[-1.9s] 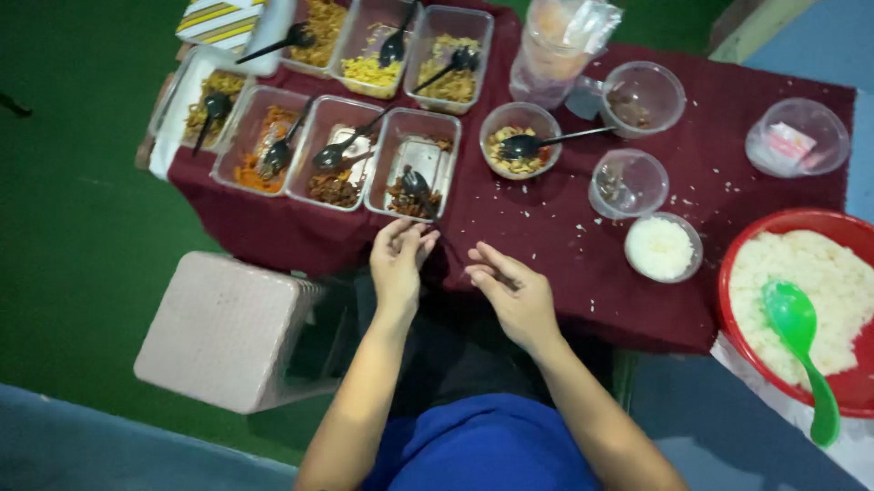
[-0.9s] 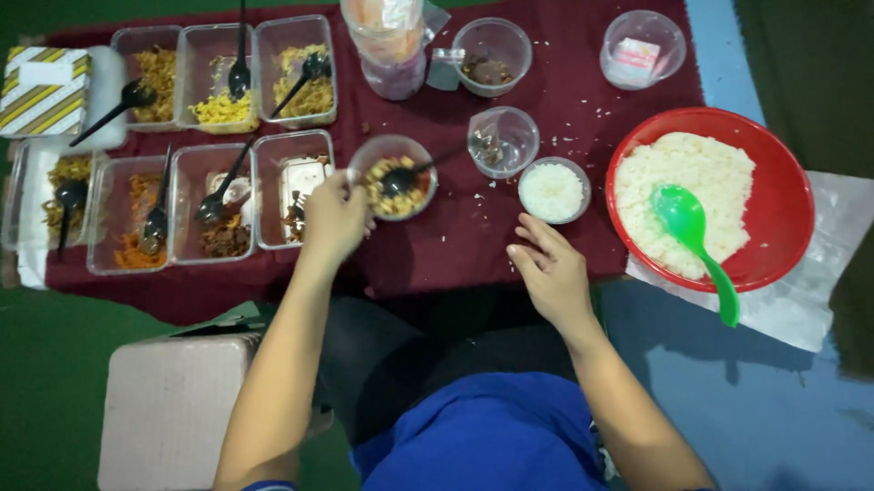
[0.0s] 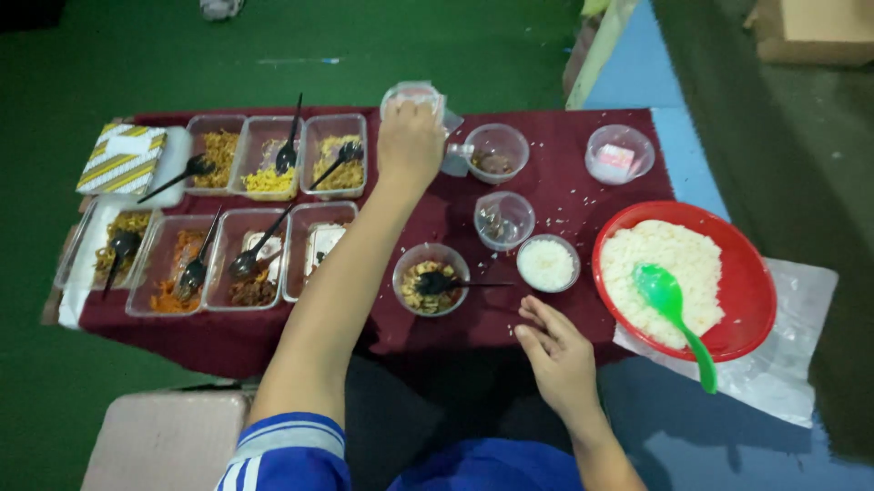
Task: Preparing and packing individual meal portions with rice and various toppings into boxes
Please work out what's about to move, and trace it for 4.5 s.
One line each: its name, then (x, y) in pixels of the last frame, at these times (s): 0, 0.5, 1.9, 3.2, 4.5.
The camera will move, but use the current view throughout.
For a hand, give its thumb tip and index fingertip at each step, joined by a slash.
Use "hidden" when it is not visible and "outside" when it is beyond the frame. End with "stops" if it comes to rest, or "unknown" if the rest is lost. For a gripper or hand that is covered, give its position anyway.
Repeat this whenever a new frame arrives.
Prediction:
small clear zip bag: (417, 98) (415, 203) (453, 340) (560, 193) (626, 214)
small clear zip bag: (456, 160) (456, 160) (456, 160) (456, 160) (541, 204)
left hand: (439, 126)/(427, 123) (410, 205)/(416, 201) (450, 361)/(448, 354) (450, 227)/(454, 212) (470, 192)/(474, 188)
right hand: (520, 330)/(528, 299) (497, 313)/(514, 265) (451, 354)/(455, 338) (590, 207)/(595, 199) (568, 206)/(564, 184)

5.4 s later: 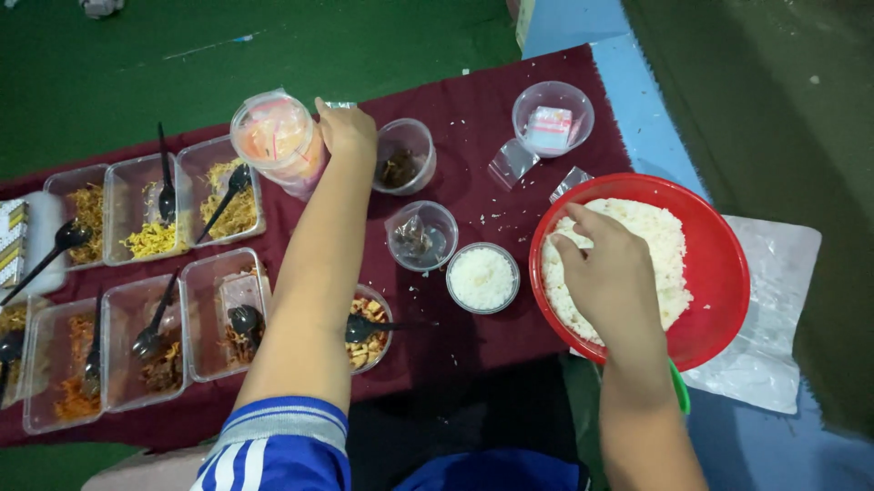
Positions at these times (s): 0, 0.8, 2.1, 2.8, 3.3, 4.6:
small clear zip bag: (340, 106) hidden (378, 408) (369, 436) (364, 459) (311, 449)
left hand: (355, 122)/(347, 131) (369, 110)/(378, 117) (382, 446)/(382, 440) (359, 431)/(360, 444) (342, 462)/(346, 446) (308, 459)/(305, 456)
right hand: (558, 237)/(570, 206) (503, 257)/(514, 218) (386, 431)/(392, 417) (374, 424)/(369, 419) (360, 437)/(351, 433) (401, 346)/(417, 322)

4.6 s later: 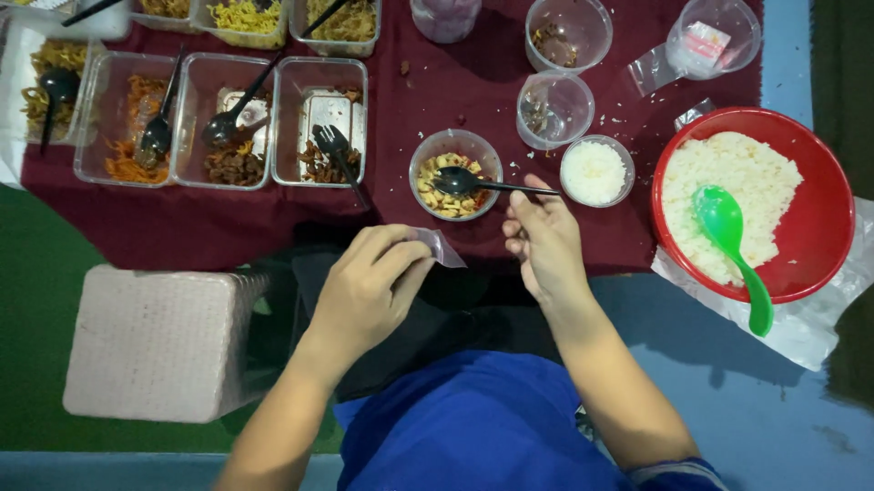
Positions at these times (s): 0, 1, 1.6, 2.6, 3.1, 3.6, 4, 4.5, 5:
black plastic spork: (481, 184) (481, 184) (481, 184) (464, 164) (464, 164) (481, 166) (466, 171) (485, 165) (534, 134)
small clear zip bag: (438, 247) (451, 257) (443, 254) (415, 218) (416, 219) (417, 219) (415, 220) (405, 210) (436, 162)
left hand: (429, 257)/(428, 252) (478, 281)/(456, 219) (460, 273)/(441, 227) (434, 231)/(413, 194) (437, 230)/(416, 194) (437, 233)/(418, 197) (437, 229)/(418, 195) (426, 222)/(398, 183) (465, 174)/(440, 119)
right hand: (516, 196)/(525, 185) (458, 245)/(461, 237) (473, 240)/(477, 234) (488, 161)/(480, 154) (487, 155)/(478, 159) (510, 150)/(500, 157) (500, 159)/(487, 160) (532, 158)/(519, 155) (602, 123)/(580, 120)

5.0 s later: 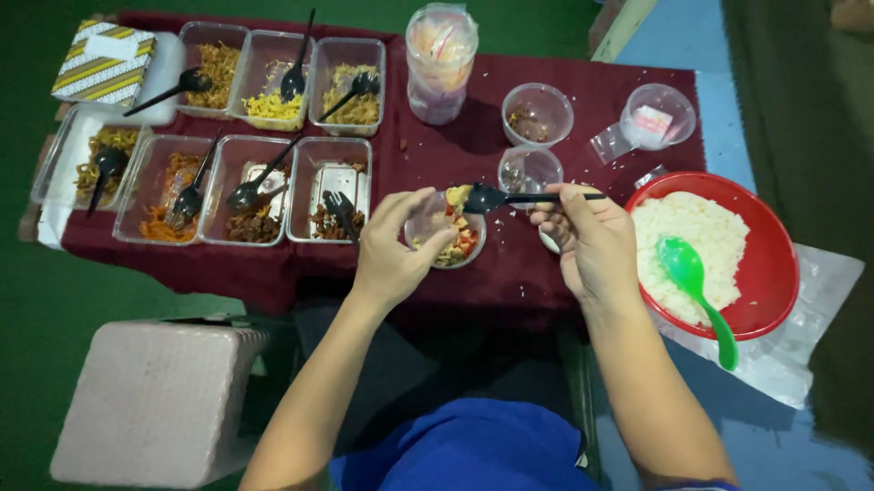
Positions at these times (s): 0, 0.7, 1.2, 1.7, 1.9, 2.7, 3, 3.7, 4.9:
black plastic spork: (512, 199) (515, 195) (512, 192) (532, 196) (524, 205) (484, 236) (493, 217) (472, 219) (489, 222)
small clear zip bag: (429, 222) (447, 224) (450, 220) (458, 221) (459, 223) (452, 235) (440, 234) (400, 223) (400, 221)
left hand: (454, 232)/(432, 189) (475, 232)/(460, 187) (471, 234)/(458, 189) (467, 237)/(459, 189) (472, 234)/(462, 186) (487, 245)/(477, 220) (463, 232)/(460, 220) (430, 212)/(414, 202) (430, 213)/(411, 206)
right hand: (565, 189)/(548, 187) (555, 176)/(542, 177) (559, 184)/(546, 179) (583, 189)/(567, 185) (571, 195)/(558, 191) (504, 247)/(496, 243) (537, 224)/(524, 219) (484, 212)/(481, 210) (526, 217)/(518, 216)

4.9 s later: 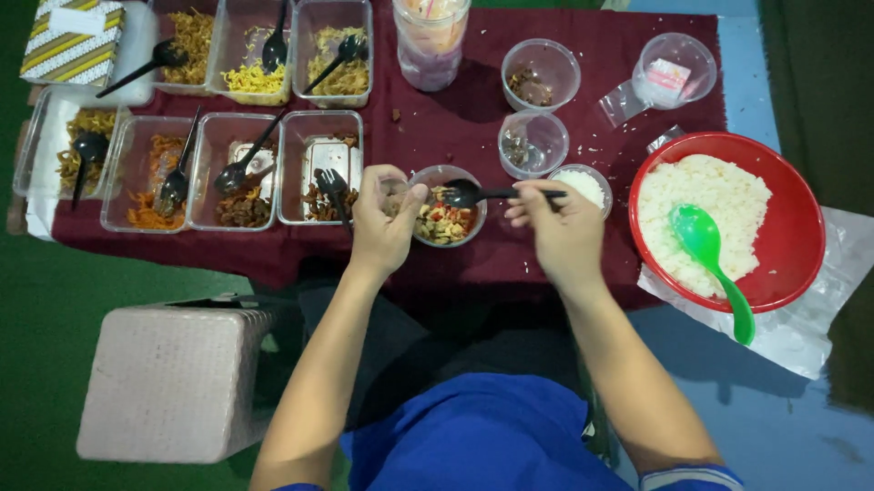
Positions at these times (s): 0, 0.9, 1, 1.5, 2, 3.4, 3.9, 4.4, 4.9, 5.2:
black plastic spork: (488, 194) (463, 207) (469, 206) (492, 185) (499, 180) (488, 180) (499, 172) (478, 196) stops
small clear zip bag: (392, 196) (390, 200) (388, 199) (430, 202) (407, 204) (413, 202) (407, 199) (411, 196) (464, 207) (473, 204)
left hand: (424, 186)/(404, 179) (420, 188)/(401, 183) (418, 187)/(398, 181) (457, 209)/(432, 192) (437, 197)/(415, 192) (441, 202)/(416, 198) (435, 195)/(413, 192) (399, 169)/(416, 166) (460, 196)/(458, 177) (459, 196)/(456, 174)
right hand: (526, 186)/(518, 186) (498, 196)/(490, 194) (508, 196)/(498, 193) (540, 182)/(533, 177) (545, 175)/(533, 171) (536, 179)/(527, 173) (543, 173)/(533, 170) (506, 200)/(527, 175) (483, 185)/(479, 181) (490, 183)/(484, 178)

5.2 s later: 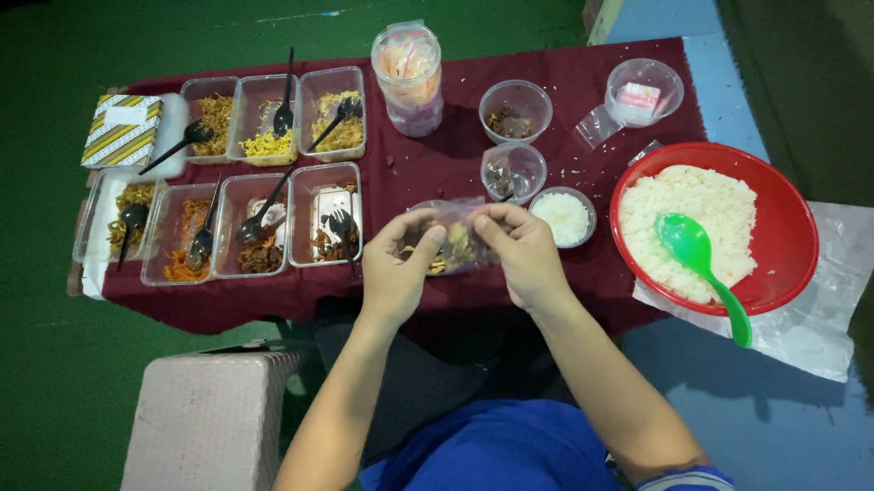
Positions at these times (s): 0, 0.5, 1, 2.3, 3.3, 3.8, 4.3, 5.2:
round plastic cup of tempeh and chili mix: (437, 255) (437, 255) (437, 255) (407, 162) stops
black plastic spork: (461, 228) (461, 228) (461, 228) (420, 150) stops
small clear zip bag: (460, 236) (465, 295) (477, 310) (555, 210) (503, 184) (442, 245) (439, 258) (446, 259)
clear plastic cup with packets: (513, 172) (513, 172) (513, 172) (513, 172) (512, 179) (453, 239) (448, 249) (452, 251)
small cup of white rice: (561, 217) (561, 217) (561, 217) (561, 217) (561, 217) (561, 217) (561, 217) (527, 242)
left hand: (444, 229)/(440, 211) (461, 282)/(462, 275) (469, 299)/(465, 299) (378, 171)/(377, 169) (432, 270)/(421, 252) (428, 274)/(416, 253) (427, 278)/(407, 245) (436, 238)/(430, 235)
right hand: (472, 215)/(468, 211) (461, 282)/(463, 271) (481, 298)/(480, 299) (579, 198)/(572, 192) (533, 176)/(542, 175) (478, 236)/(477, 236) (545, 256)/(554, 244) (519, 281)/(528, 273)

